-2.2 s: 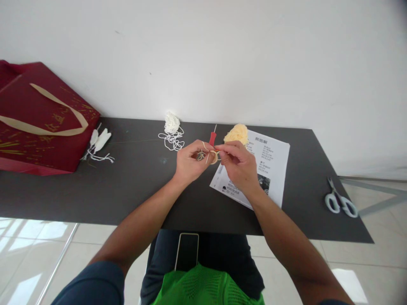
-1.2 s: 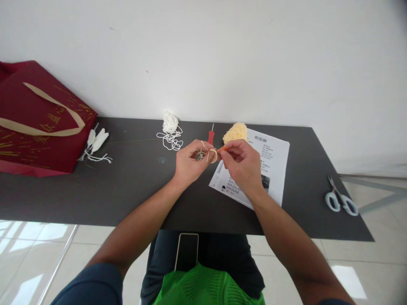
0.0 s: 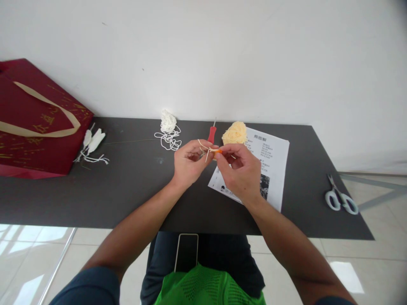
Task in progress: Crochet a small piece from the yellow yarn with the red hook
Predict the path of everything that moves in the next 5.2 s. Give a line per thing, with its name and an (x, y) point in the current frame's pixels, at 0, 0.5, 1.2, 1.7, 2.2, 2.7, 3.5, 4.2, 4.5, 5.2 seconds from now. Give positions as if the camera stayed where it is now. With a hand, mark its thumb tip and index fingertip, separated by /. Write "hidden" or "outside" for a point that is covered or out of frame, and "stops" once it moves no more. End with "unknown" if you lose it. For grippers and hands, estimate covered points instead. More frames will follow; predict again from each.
left hand: (217, 155)/(212, 147) (215, 154)/(213, 148) (216, 156)/(215, 150) (217, 157)/(217, 151) (216, 157)/(214, 150) (215, 155)/(215, 151) (213, 157)/(219, 156) (216, 155)/(216, 152) (217, 158)/(218, 153) (215, 153)/(217, 150)

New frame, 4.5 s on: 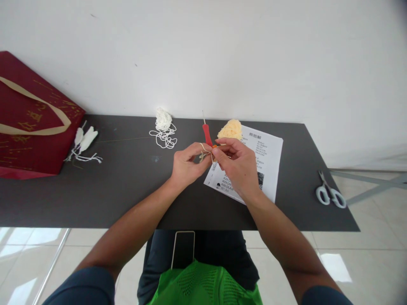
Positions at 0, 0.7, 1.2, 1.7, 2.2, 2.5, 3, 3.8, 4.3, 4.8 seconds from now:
red crochet hook: (207, 135) (205, 134) (213, 140) (215, 140) (214, 139) (220, 145) (218, 143) (211, 140) (213, 142) (216, 143)
small yellow crochet piece: (211, 157) (209, 156) (209, 158) (210, 157) (209, 156) (208, 158) (206, 152) (200, 148) (202, 147) (204, 149)
left hand: (213, 156)/(213, 151) (211, 151)/(212, 148) (211, 152)/(214, 151) (213, 152)/(213, 150) (212, 151)/(210, 149) (213, 153)/(210, 148) (211, 150)/(206, 141) (204, 144)/(199, 136) (205, 146)/(200, 136) (206, 152)/(200, 139)
right hand: (213, 149)/(214, 144) (211, 149)/(214, 147) (213, 148)/(214, 149) (212, 149)/(214, 148) (220, 137)/(218, 148) (220, 139)/(223, 144) (219, 139)/(218, 138) (202, 142)/(208, 138) (204, 142)/(209, 140) (209, 145)/(216, 142)

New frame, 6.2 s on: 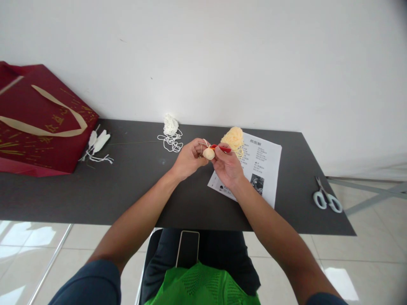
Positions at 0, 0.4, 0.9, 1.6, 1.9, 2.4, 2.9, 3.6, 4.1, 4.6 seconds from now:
red crochet hook: (221, 148) (219, 150) (222, 151) (221, 152) (223, 154) (230, 163) (225, 166) (228, 180) (228, 178) (229, 174)
small yellow crochet piece: (209, 153) (206, 154) (207, 153) (206, 159) (209, 160) (215, 168) (212, 169) (216, 178) (215, 177) (215, 174)
yellow yarn ball: (233, 139) (233, 139) (233, 139) (233, 139) (233, 139) (223, 145) (223, 146) (217, 139) stops
left hand: (210, 163)/(209, 148) (208, 163)/(210, 143) (208, 161)/(210, 141) (209, 152)/(209, 145) (212, 153)/(214, 148) (219, 163)/(222, 158) (216, 166)/(218, 165) (218, 174)/(223, 177) (217, 172)/(221, 177) (217, 169)/(222, 170)
right hand: (215, 147)/(219, 148) (212, 149)/(217, 147) (213, 150)/(219, 148) (209, 156)/(212, 149) (222, 165)/(219, 158) (236, 171)/(225, 170) (246, 169)/(228, 163) (236, 158)/(222, 147) (236, 161)/(220, 154) (248, 154)/(236, 145)

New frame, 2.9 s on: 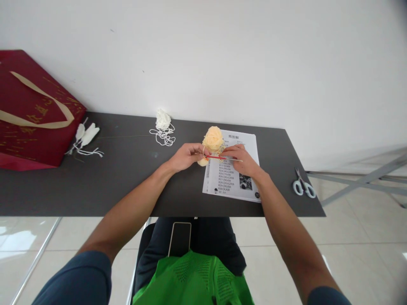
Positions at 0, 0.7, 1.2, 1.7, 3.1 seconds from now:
red crochet hook: (216, 158) (218, 171) (218, 170) (219, 166) (206, 143)
small yellow crochet piece: (203, 161) (207, 170) (206, 169) (206, 166) (195, 149)
yellow yarn ball: (214, 139) (208, 133) stops
left hand: (207, 158)/(209, 157) (209, 166)/(213, 169) (208, 165)/(212, 169) (208, 161)/(212, 163) (196, 144)/(197, 142)
right hand: (235, 162)/(218, 156) (226, 152)/(214, 142) (226, 154)/(211, 148) (237, 148)/(227, 140) (233, 159)/(224, 155)

